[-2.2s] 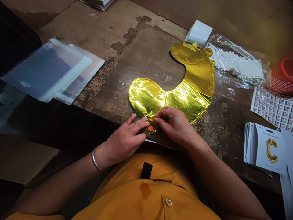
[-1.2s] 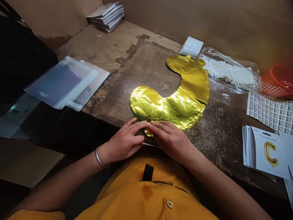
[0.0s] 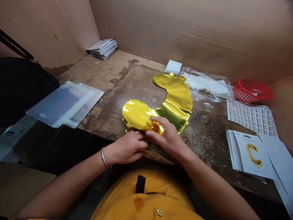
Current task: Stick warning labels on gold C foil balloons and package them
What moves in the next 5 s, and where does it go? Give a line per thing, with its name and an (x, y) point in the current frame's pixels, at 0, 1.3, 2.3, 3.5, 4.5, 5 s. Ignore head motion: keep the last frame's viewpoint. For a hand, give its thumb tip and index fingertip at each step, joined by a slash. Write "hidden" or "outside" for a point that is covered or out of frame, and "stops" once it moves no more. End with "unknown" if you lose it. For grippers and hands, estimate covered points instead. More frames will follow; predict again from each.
strip of CE warning labels: (158, 158) (155, 152) (152, 160) (148, 155) (150, 155) (154, 158)
left hand: (145, 150)/(141, 152) (148, 149)/(143, 151) (153, 158)/(157, 157) (153, 156)/(158, 157) (154, 156)/(159, 156) (148, 155)/(153, 152)
right hand: (149, 130)/(149, 123) (165, 147)/(162, 141) (160, 150)/(161, 155) (157, 154)/(156, 157) (158, 154)/(156, 158) (166, 148)/(165, 152)

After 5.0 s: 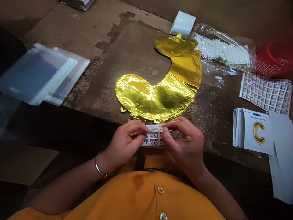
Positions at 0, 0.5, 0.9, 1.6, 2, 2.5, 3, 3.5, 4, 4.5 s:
strip of CE warning labels: (152, 137) (149, 139) (159, 149) (156, 149) (152, 144) (150, 137) stops
left hand: (145, 134)/(151, 131) (149, 133)/(149, 137) (150, 141)/(152, 144) (149, 140)/(150, 142) (140, 139)/(141, 113) (134, 132)/(136, 135) stops
right hand: (167, 127)/(165, 131) (159, 136)/(158, 132) (155, 135)/(151, 137) (156, 135)/(154, 137) (162, 113)/(161, 116) (147, 111)/(146, 115) (144, 111)/(144, 115) (144, 111)/(144, 115) (144, 112)/(145, 115) (146, 106)/(150, 104)

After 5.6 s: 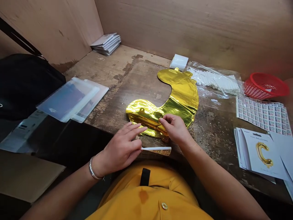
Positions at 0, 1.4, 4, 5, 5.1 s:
gold C foil balloon: (179, 107) (177, 111) (194, 113) (179, 109) (179, 109)
stack of gold C foil balloons: (179, 108) (176, 112) (189, 114) (181, 111) (180, 112)
left hand: (139, 147)/(139, 150) (143, 143)/(144, 146) (172, 147)/(179, 144) (169, 111)/(169, 100) (170, 106)/(169, 97)
right hand: (159, 118)/(164, 125) (178, 100)/(179, 96) outside (195, 150)/(192, 139) (196, 148)/(195, 137)

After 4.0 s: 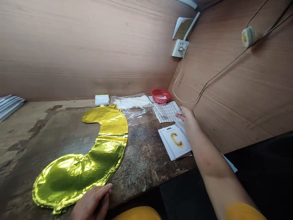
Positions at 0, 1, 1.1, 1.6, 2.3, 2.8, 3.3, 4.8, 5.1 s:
gold C foil balloon: (109, 147) (113, 141) (114, 141) (110, 146) (114, 140) (112, 148) (103, 154) (95, 163) (95, 160)
stack of gold C foil balloons: (109, 148) (114, 143) (115, 143) (110, 148) (115, 142) (112, 150) (102, 156) (102, 151) (102, 151)
left hand: (106, 196)/(111, 186) (99, 151)/(97, 139) (99, 145)/(98, 136) (99, 143)/(101, 139) (100, 134)/(102, 133) (95, 148)/(97, 140) (82, 177)/(87, 168) (54, 188)/(51, 195) (47, 169)/(58, 170)
right hand: (179, 105)/(179, 105) (133, 176)/(128, 166) (133, 174)/(131, 161) (137, 165)/(136, 158) (129, 130)/(132, 126) (123, 135)/(122, 131) (115, 160)/(111, 155) (104, 183)/(104, 161) (106, 172)/(96, 176)

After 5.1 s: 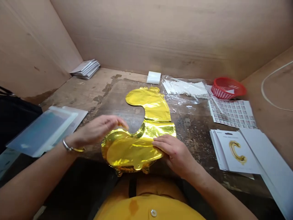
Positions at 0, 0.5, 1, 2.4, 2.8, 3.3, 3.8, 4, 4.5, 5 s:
gold C foil balloon: (153, 133) (161, 146) (146, 126) (153, 129) (146, 126) (153, 128) stops
left hand: (125, 125)/(128, 129) (157, 146)/(161, 146) (138, 153)/(140, 152) (137, 140)/(140, 130) (137, 141)/(139, 131) (141, 135)/(144, 123) (144, 137)/(148, 128) (144, 137)/(148, 129) (152, 172)/(156, 153) (155, 172)/(157, 153)
right hand: (159, 147)/(150, 146) (167, 178)/(155, 170) (151, 115)/(156, 117) (154, 117)/(157, 120) (150, 136)/(148, 124) (148, 154)/(150, 133) (149, 157)/(151, 135) (153, 166)/(152, 145) (154, 169)/(154, 144) (170, 180)/(168, 156)

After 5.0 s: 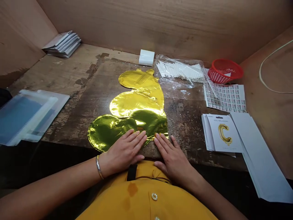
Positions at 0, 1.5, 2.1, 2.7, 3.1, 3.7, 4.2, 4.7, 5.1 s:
gold C foil balloon: (143, 112) (142, 111) (144, 110) (141, 108) (143, 69) (142, 118) (140, 121) (136, 117) (137, 111)
left hand: (144, 156)/(147, 138) (124, 98)/(122, 97) (128, 102)/(124, 89) (125, 94)/(119, 98) (128, 63)/(129, 67) (144, 149)/(145, 150) (137, 156)/(141, 154) unknown
right hand: (159, 162)/(158, 140) (152, 130)/(141, 122) (152, 130)/(141, 122) (153, 131)/(141, 122) (170, 120)/(167, 101) (167, 137)/(166, 121) (157, 136)/(151, 134) (151, 123)/(153, 127) (153, 113)/(156, 119)

